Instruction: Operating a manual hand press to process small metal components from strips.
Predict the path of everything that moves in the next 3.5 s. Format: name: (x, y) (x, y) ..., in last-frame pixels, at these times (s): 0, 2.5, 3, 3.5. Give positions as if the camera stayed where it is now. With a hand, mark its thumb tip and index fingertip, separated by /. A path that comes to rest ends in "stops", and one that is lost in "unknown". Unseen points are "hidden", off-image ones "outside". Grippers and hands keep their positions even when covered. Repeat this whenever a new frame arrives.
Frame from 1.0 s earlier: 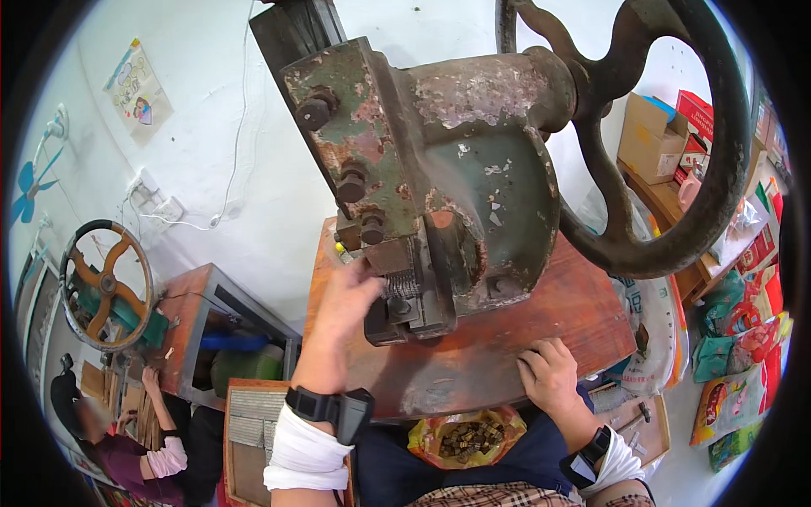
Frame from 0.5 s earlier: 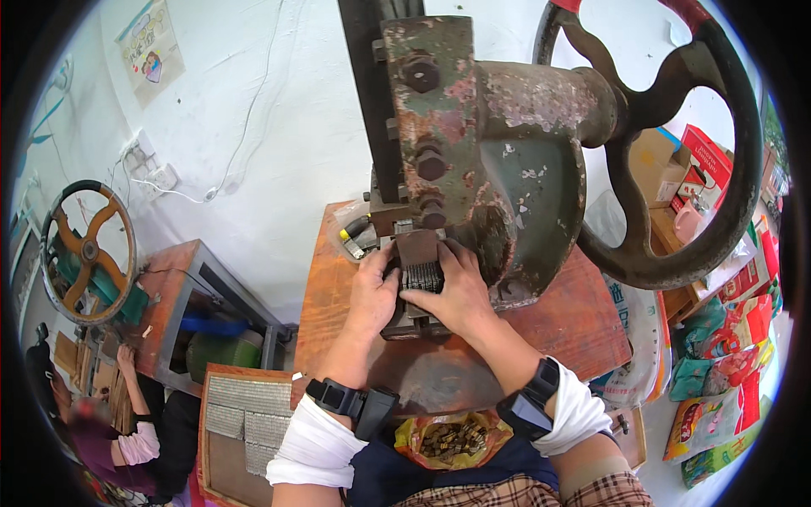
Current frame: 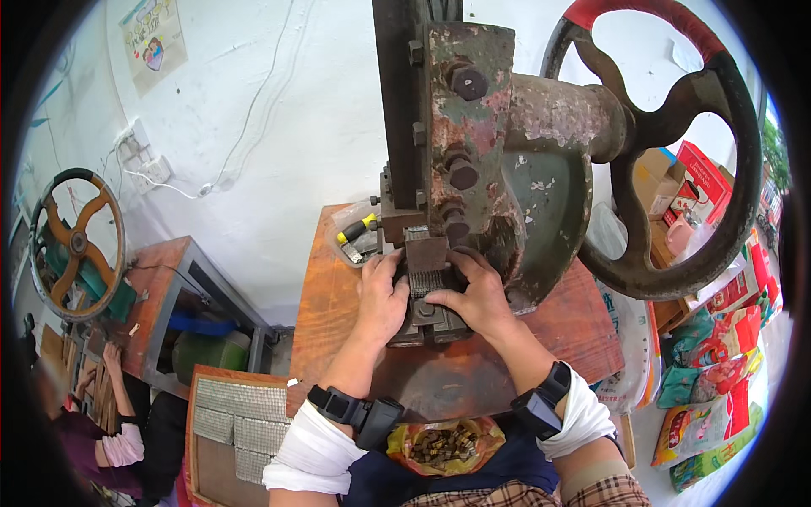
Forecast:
left hand: (401, 281)/(398, 254) (446, 308)/(408, 254) (380, 268)/(372, 238) unknown

